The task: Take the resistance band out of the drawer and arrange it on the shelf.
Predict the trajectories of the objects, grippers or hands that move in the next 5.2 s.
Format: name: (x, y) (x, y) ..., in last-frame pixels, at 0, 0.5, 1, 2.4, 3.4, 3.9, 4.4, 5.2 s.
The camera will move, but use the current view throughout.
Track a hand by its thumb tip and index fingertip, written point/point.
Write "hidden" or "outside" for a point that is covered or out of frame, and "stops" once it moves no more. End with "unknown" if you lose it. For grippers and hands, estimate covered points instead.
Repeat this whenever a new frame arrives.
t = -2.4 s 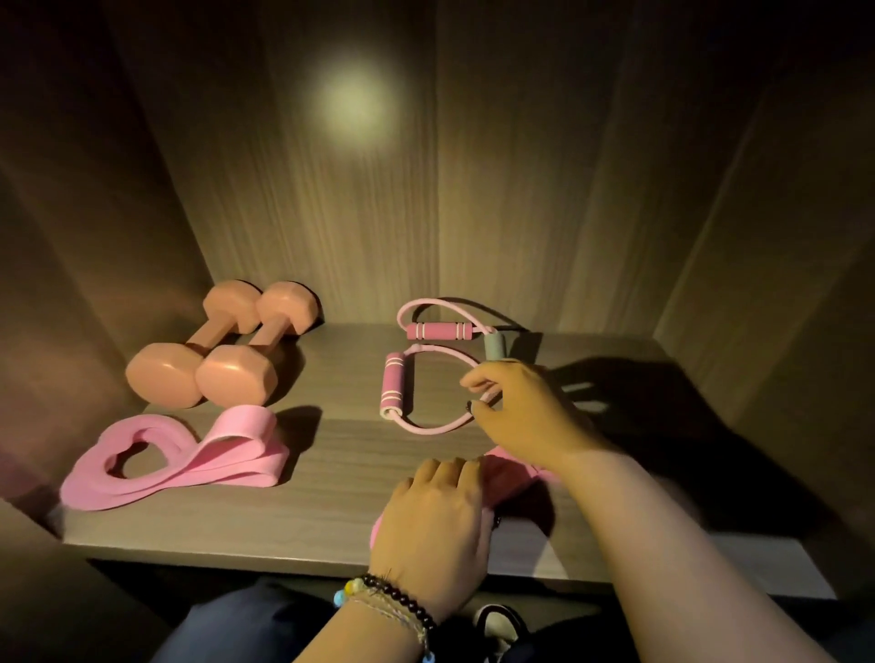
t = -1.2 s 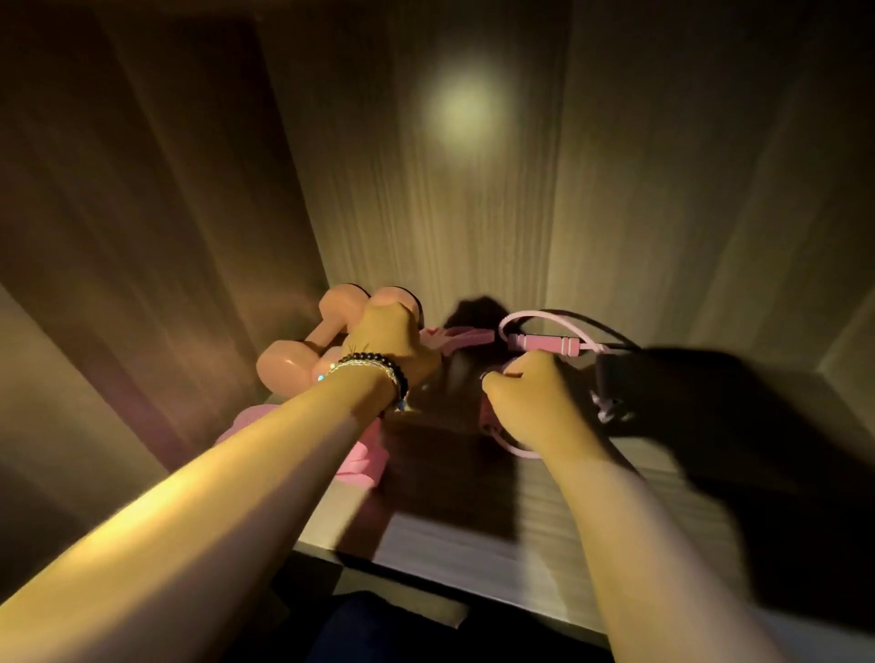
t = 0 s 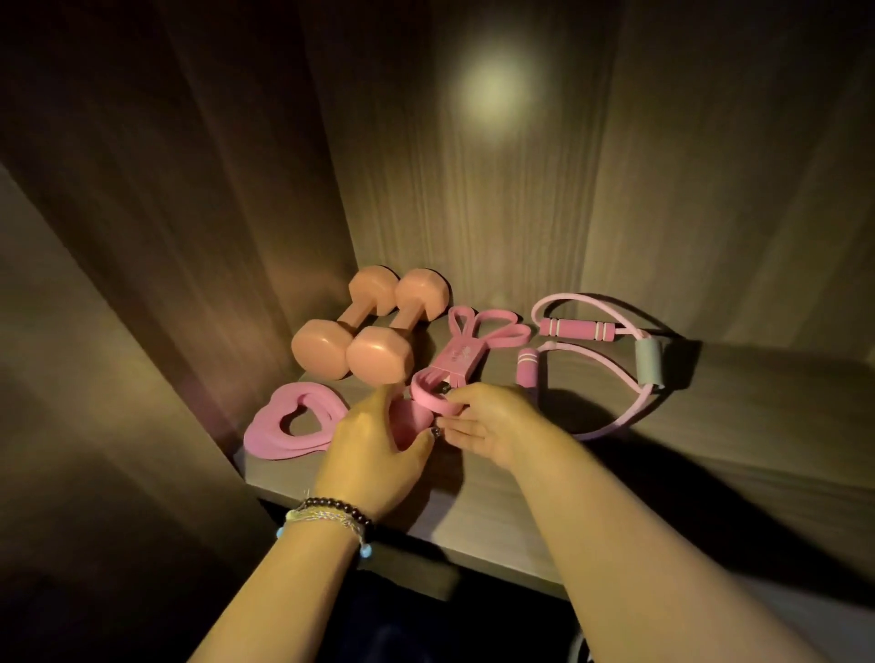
pink figure-eight tube resistance band with handles: (595, 360) (595, 360) (581, 370) (584, 434) (549, 587) outside outside outside
left hand: (430, 426)/(410, 380) (423, 442)/(405, 385) (449, 438)/(434, 367) (423, 544)/(457, 521) outside/(506, 628) outside/(405, 568) (391, 655)/(402, 602) (448, 628)/(451, 609)
right hand: (443, 402)/(442, 397) (449, 396)/(444, 402) (535, 454)/(522, 450) (621, 464)/(642, 407) (609, 437)/(595, 423) (571, 543)/(646, 416) outside (523, 613)/(520, 596)

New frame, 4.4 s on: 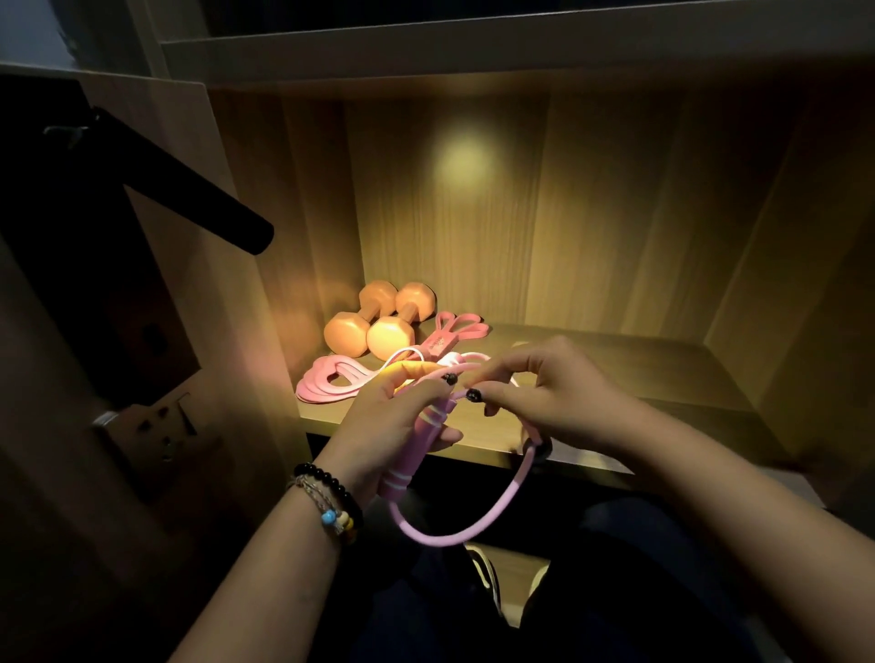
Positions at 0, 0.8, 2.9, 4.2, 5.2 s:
pink figure-eight tube resistance band with handles: (451, 437) (484, 448) (340, 317) (359, 340) (359, 340)
left hand: (454, 386)/(455, 376) (473, 389)/(470, 398) (337, 374)/(327, 346) (359, 387)/(309, 314) (629, 461)/(613, 321)
right hand: (473, 385)/(462, 391) (504, 378)/(501, 383) (362, 294)/(346, 271) (424, 360)/(431, 318) (675, 494)/(694, 380)

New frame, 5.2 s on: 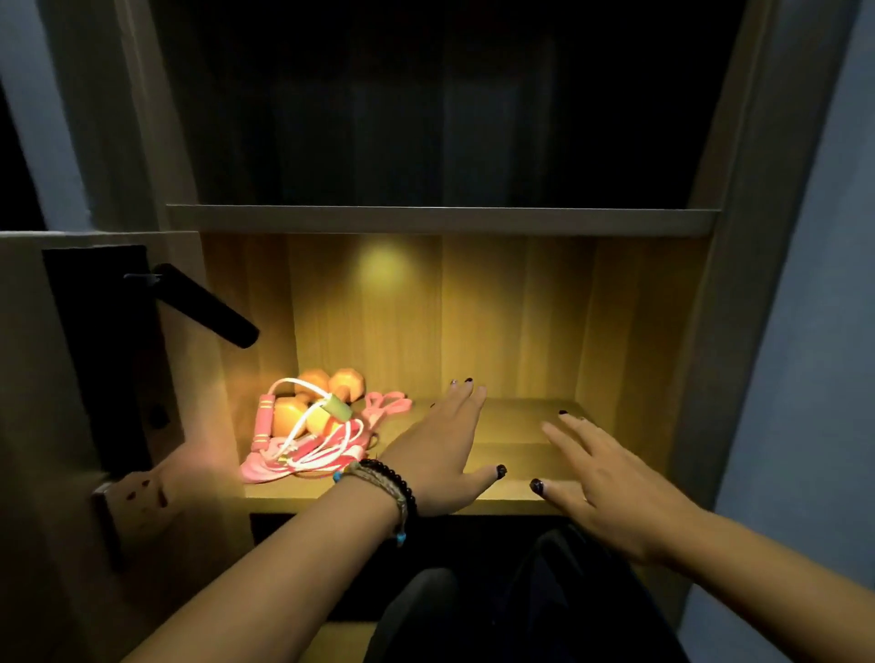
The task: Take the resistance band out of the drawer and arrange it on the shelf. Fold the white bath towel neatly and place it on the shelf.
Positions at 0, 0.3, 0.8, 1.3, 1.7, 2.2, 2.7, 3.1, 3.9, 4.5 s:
left hand: (507, 461)/(489, 376) (622, 433)/(609, 370) (812, 471)/(794, 414) outside outside outside outside outside outside outside
right hand: (533, 476)/(540, 409) (663, 477)/(684, 418) (854, 485)/outside outside outside outside outside outside outside outside

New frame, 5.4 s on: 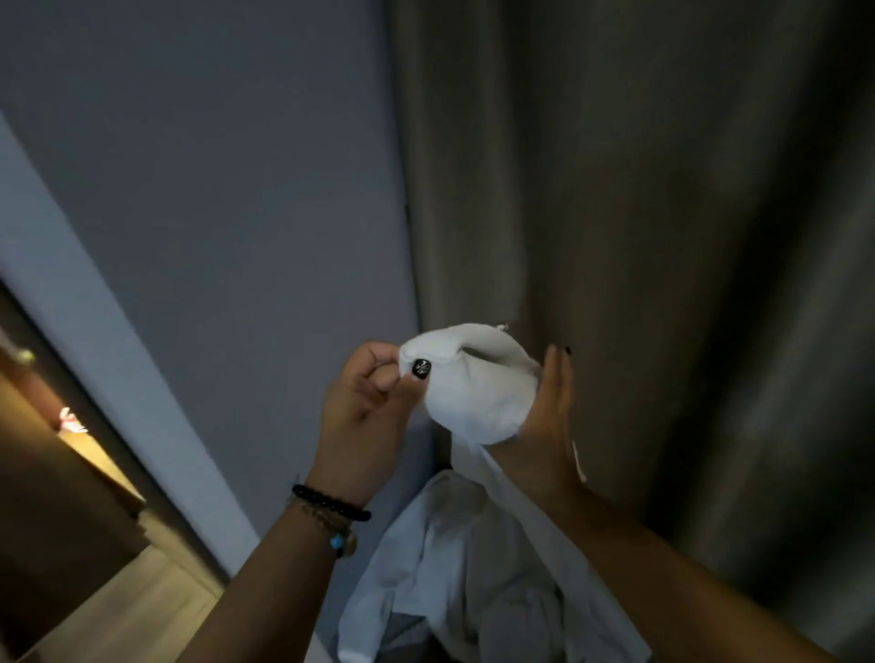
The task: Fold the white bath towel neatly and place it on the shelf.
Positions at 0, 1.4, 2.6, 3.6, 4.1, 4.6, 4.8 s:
white bath towel: (479, 437) (415, 434) (416, 415) (435, 400) (361, 393) (313, 448) (283, 489)
left hand: (428, 368)/(417, 369) (380, 356)/(369, 336) (424, 350)/(374, 256) (362, 370)/(351, 358) (379, 386)/(355, 362) (297, 417)/(277, 404) (266, 466)/(231, 460)
right hand: (465, 427)/(534, 342) (448, 363)/(431, 367) (396, 270)/(401, 186) (484, 276)/(482, 260) (386, 302)/(372, 276) (351, 444)/(359, 418) (320, 486)/(325, 462)

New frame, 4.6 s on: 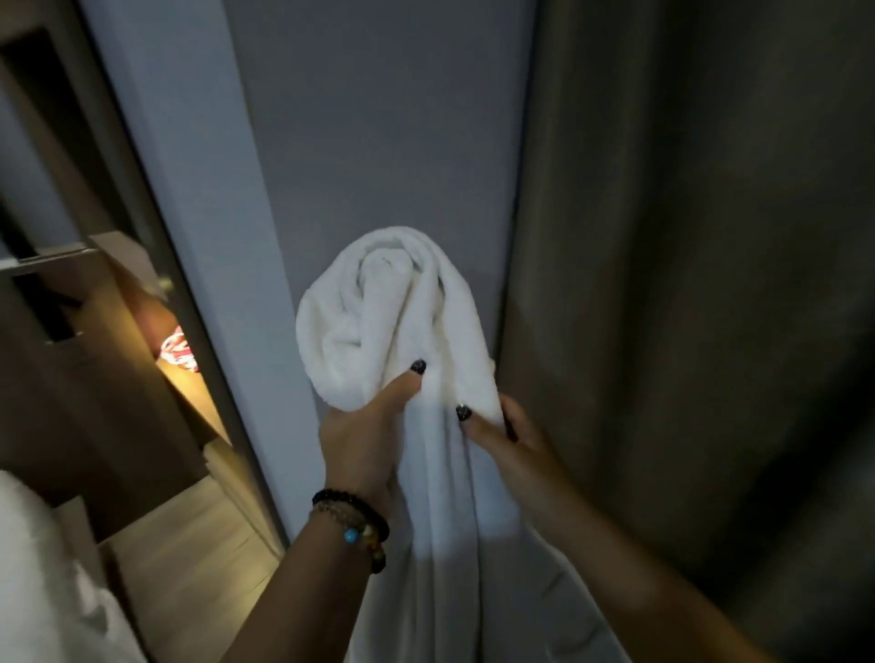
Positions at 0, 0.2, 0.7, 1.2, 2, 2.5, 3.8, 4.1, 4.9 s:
white bath towel: (417, 410) (388, 445) (249, 581) (30, 589) (4, 477) outside (72, 317) (102, 317) (111, 386)
left hand: (424, 377)/(393, 363) (390, 415)/(355, 404) (230, 526)/(222, 515) (14, 544)/(43, 540) outside/(18, 454) (8, 394)/(27, 397) (78, 298)/(93, 308) (112, 303)/(126, 310) (90, 373)/(112, 382)
right hand: (458, 413)/(465, 390) (426, 445)/(426, 426) (278, 583)/(288, 515) (47, 571)/(67, 511) (26, 456)/(50, 414) (13, 407)/(26, 382) (78, 302)/(99, 293) (112, 307)/(129, 298) (124, 382)/(145, 383)

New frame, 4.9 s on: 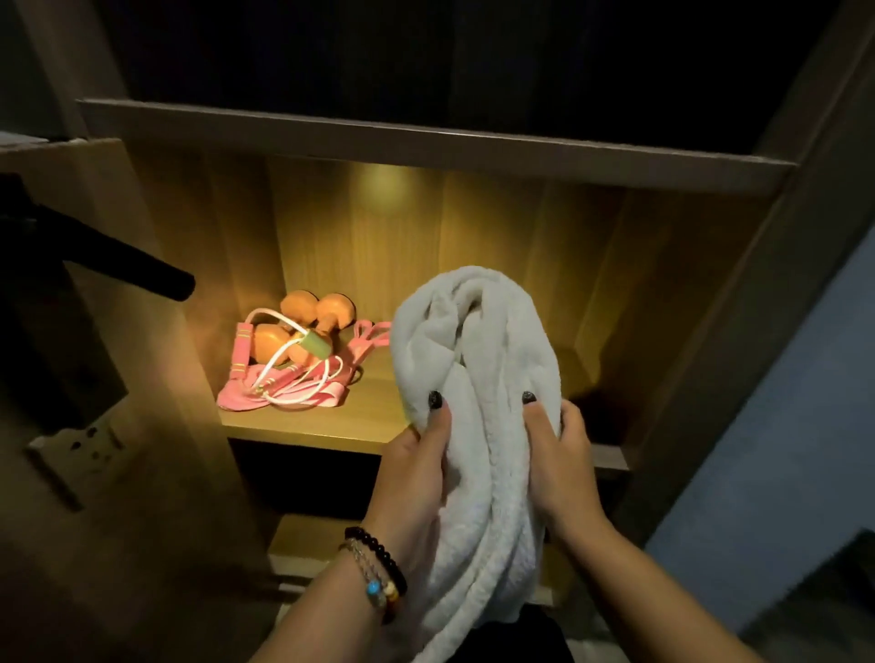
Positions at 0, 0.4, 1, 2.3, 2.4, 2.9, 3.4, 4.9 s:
white bath towel: (476, 424) (492, 528) (480, 474) (456, 415) (451, 424) (450, 494) (450, 505) (469, 482)
left hand: (456, 403)/(480, 412) (492, 545)/(463, 502) (405, 350)/(398, 352) (443, 321)/(442, 322) (440, 341)/(439, 332) (389, 477)/(359, 437) (364, 414)/(383, 402) (444, 383)/(431, 386)
right hand: (525, 396)/(536, 386) (547, 450)/(559, 428) (575, 380)/(599, 335) (495, 349)/(486, 345) (490, 360)/(480, 338) (493, 347)/(481, 348) (416, 397)/(392, 339) (472, 361)/(474, 367)

